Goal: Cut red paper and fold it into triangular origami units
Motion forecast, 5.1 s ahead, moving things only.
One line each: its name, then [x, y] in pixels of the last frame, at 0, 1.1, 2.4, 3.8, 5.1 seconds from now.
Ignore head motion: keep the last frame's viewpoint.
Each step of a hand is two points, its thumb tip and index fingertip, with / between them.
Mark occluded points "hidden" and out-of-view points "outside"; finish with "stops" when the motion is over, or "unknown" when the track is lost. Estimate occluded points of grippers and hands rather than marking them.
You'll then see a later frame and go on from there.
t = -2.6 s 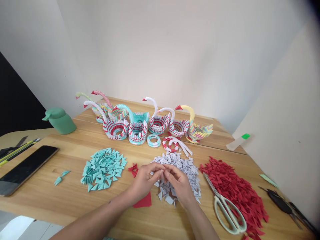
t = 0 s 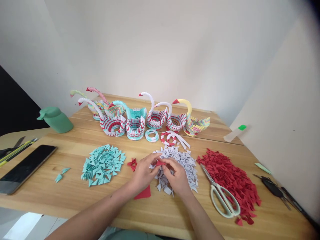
left hand: [159, 166]/[162, 155] [161, 166]/[161, 170] [160, 166]/[159, 169] [156, 159]/[157, 161] [159, 158]/[157, 163]
right hand: [164, 165]/[159, 161] [165, 164]/[160, 162] [165, 165]/[160, 162] [175, 185]/[176, 194] [160, 159]/[158, 161]

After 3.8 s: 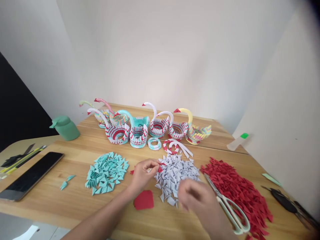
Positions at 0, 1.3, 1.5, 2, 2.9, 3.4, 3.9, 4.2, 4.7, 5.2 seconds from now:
small folded red paper piece: [159, 168] [162, 169] [162, 169] [162, 169] [162, 170] [164, 168] [166, 166] [166, 165] [167, 167] [161, 171]
left hand: [159, 167]/[159, 169] [162, 166]/[160, 171] [162, 165]/[160, 172] [162, 166]/[159, 172] [161, 166]/[159, 171] [162, 171]/[166, 167] [164, 173]/[167, 165] [162, 172]/[167, 166] [164, 175]/[167, 165] [162, 174]/[168, 168]
right hand: [178, 193]/[179, 203] [163, 167]/[161, 170] [164, 167]/[161, 171] [163, 168]/[162, 172] [163, 168]/[163, 173] [165, 168]/[167, 174] [164, 166]/[165, 173] [164, 167]/[164, 173] [165, 167]/[169, 176] [164, 167]/[166, 176]

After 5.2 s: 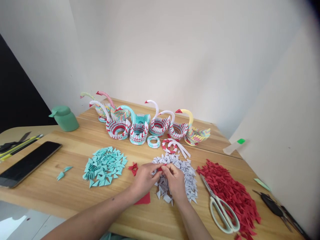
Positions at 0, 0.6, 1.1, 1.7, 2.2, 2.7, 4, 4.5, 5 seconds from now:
left hand: [161, 171]/[167, 166] [158, 166]/[163, 163] [158, 167]/[164, 162] [160, 170]/[166, 164] [156, 169]/[164, 161] [162, 165]/[162, 171] [159, 170]/[160, 175] [158, 167]/[160, 167] [158, 167]/[161, 168]
right hand: [163, 165]/[164, 174] [163, 165]/[159, 169] [163, 165]/[160, 170] [163, 168]/[164, 173] [162, 167]/[162, 175] [164, 166]/[163, 160] [162, 167]/[161, 169] [163, 167]/[162, 164] [164, 167]/[163, 166]

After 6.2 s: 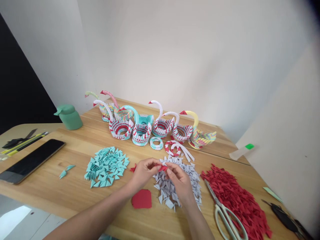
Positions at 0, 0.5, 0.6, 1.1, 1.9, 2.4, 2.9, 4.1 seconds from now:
right hand: [168, 169]/[165, 165] [167, 169]/[167, 171] [168, 168]/[168, 170] [166, 169]/[167, 171] [167, 169]/[167, 172] [166, 169]/[166, 172] [167, 168]/[167, 166] [165, 172]/[161, 165]

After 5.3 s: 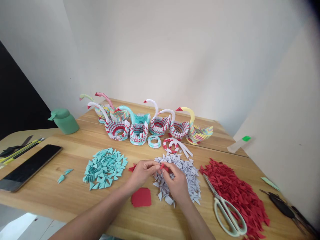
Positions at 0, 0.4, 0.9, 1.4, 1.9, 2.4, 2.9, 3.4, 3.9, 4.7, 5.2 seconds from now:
left hand: [162, 167]/[161, 172] [162, 168]/[159, 171] [162, 169]/[160, 170] [162, 166]/[160, 163] [161, 163]/[159, 161] [161, 165]/[160, 161] [159, 169]/[166, 164] [159, 167]/[161, 162] [159, 167]/[162, 169] [161, 173]/[169, 166] [155, 167]/[161, 159]

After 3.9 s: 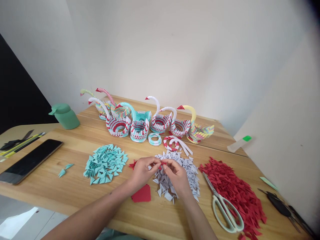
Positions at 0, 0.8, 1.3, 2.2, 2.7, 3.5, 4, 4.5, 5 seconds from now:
left hand: [160, 164]/[163, 166] [161, 170]/[169, 163] [156, 164]/[161, 156] [157, 166]/[164, 157] [157, 165]/[162, 157] [162, 168]/[162, 160] [162, 166]/[161, 158] stops
right hand: [163, 164]/[161, 162] [164, 165]/[164, 165] [166, 162]/[162, 161] [162, 166]/[162, 165] [164, 164]/[161, 161] [163, 169]/[161, 173] [163, 168]/[161, 169] [161, 167]/[161, 167] [162, 166]/[162, 166]

